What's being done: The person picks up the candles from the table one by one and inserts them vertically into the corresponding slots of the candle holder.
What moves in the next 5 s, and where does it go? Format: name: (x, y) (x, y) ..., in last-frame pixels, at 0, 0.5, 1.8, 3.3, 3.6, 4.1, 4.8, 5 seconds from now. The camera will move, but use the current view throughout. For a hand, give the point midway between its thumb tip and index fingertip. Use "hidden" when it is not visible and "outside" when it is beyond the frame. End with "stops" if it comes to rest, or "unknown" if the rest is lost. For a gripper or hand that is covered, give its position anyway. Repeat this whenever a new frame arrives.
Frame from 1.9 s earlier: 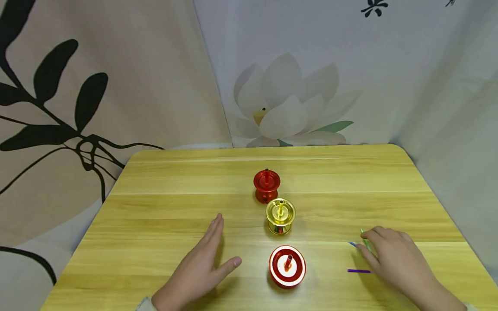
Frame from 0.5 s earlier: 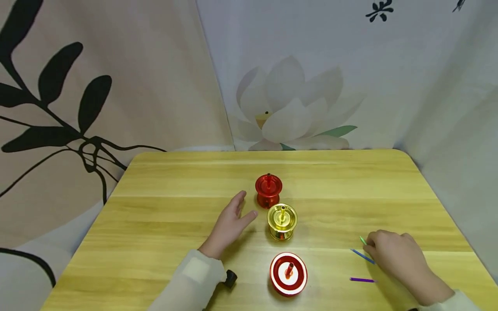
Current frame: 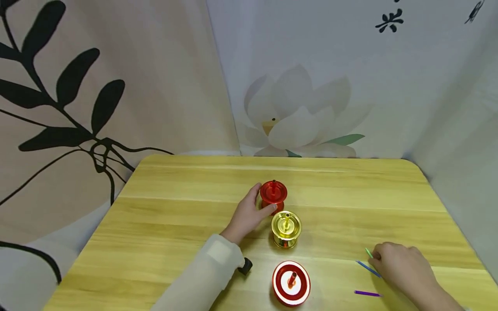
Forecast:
green candle: (370, 254) (369, 255) (335, 220) (300, 200) (297, 195) (291, 187) (281, 178) (279, 177)
right hand: (370, 265) (373, 264) (329, 224) (296, 201) (293, 196) (286, 188) (277, 179) (275, 177)

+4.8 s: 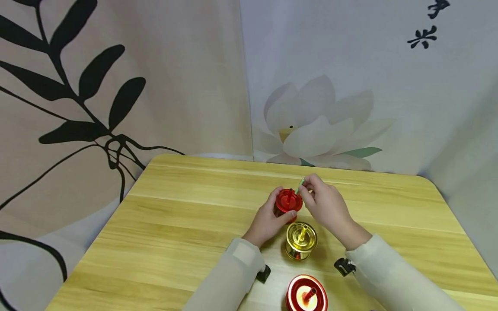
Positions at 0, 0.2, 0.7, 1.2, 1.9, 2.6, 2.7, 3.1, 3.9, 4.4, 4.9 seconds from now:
left hand: (285, 198) (284, 198) (285, 198) (286, 199) (286, 198) (286, 197) (286, 197) (286, 197) (286, 197) (284, 196) (279, 214)
right hand: (296, 188) (294, 185) (291, 185) (289, 187) (307, 202) (330, 233) (333, 238) (347, 255) (383, 278) stops

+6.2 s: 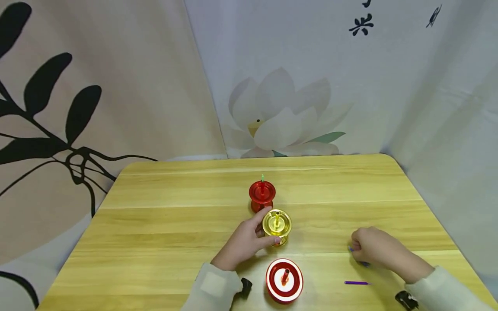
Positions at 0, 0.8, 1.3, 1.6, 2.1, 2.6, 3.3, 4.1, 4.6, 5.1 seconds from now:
blue candle: (358, 257) (350, 252) (340, 247) (333, 240) (318, 230) (298, 217) (280, 208) (277, 211) stops
left hand: (272, 222) (271, 222) (269, 222) (270, 222) (270, 222) (270, 223) (271, 223) (272, 224) (268, 222) (257, 233)
right hand: (354, 254) (345, 251) (334, 246) (327, 240) (313, 230) (294, 217) (277, 208) (273, 216) (279, 221) (298, 233)

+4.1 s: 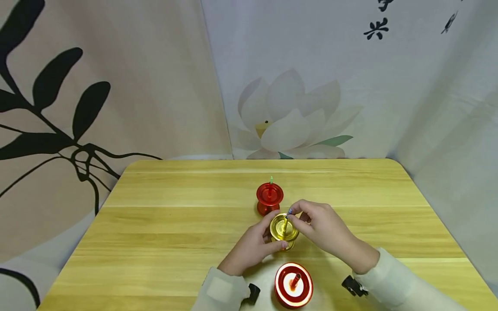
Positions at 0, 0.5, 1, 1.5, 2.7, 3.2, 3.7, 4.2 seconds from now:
purple candle: (365, 288) (365, 288) (365, 288) (365, 288) (351, 267) (341, 265) (320, 268) (310, 273)
left hand: (282, 226) (278, 224) (267, 235) (276, 268) (292, 281) (293, 281) stops
right hand: (284, 218) (290, 223) (310, 236) (339, 268) (339, 271) (328, 269) (310, 272) (300, 277)

